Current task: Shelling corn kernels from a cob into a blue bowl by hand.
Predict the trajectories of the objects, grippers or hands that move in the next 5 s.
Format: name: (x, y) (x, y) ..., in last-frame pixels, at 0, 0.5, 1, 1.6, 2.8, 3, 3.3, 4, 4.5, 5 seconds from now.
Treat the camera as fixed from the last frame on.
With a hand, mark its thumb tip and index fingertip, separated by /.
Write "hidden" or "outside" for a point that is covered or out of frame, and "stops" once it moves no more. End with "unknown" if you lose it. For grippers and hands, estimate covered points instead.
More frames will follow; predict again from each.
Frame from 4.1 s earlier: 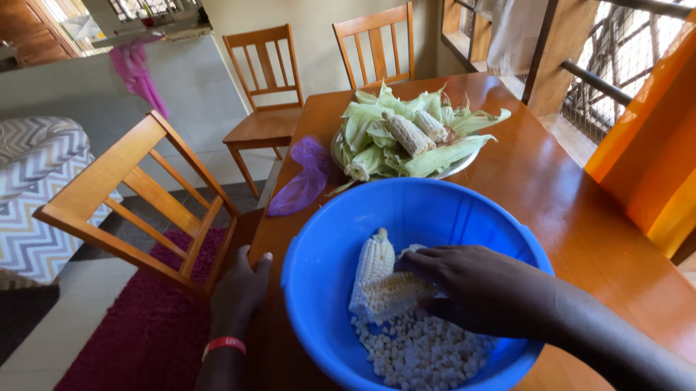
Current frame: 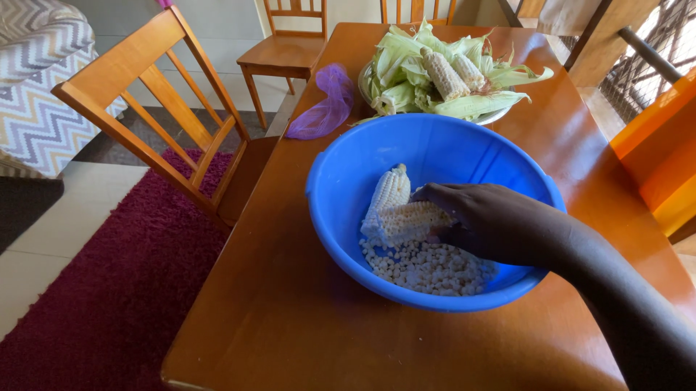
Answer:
short piece of corn cob: (413, 222) (410, 226) (410, 214) (465, 105) (437, 158) (432, 163) (406, 157) (384, 173) (447, 176) (446, 176)
right hand: (432, 239)/(415, 200) (433, 239)/(415, 199) (438, 226)/(422, 187) (467, 140)/(463, 118) (470, 153)/(454, 137) (451, 131)/(477, 134) (421, 116)/(414, 137) (385, 188)/(381, 137) (442, 196)/(432, 153) (451, 194)/(446, 144)

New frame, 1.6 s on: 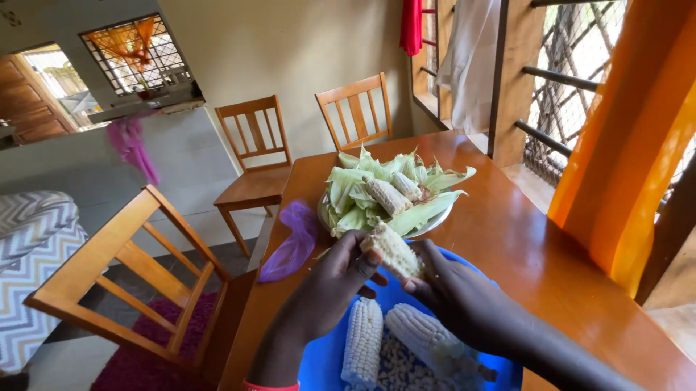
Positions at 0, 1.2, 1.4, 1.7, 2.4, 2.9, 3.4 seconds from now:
short piece of corn cob: (391, 252) (384, 299) (381, 305) (356, 307) (337, 335) (394, 321) (389, 328)
left hand: (377, 253)/(385, 246) (375, 333)/(376, 268) (362, 355)/(373, 280) (317, 378)/(327, 310) (356, 370)/(340, 314) (415, 354)/(390, 296) (398, 350)/(402, 278)
right hand: (401, 284)/(397, 256) (416, 281)/(401, 264) (395, 264)/(417, 262) (362, 263)/(362, 280) (337, 356)/(330, 293) (389, 352)/(378, 298) (399, 343)/(386, 289)

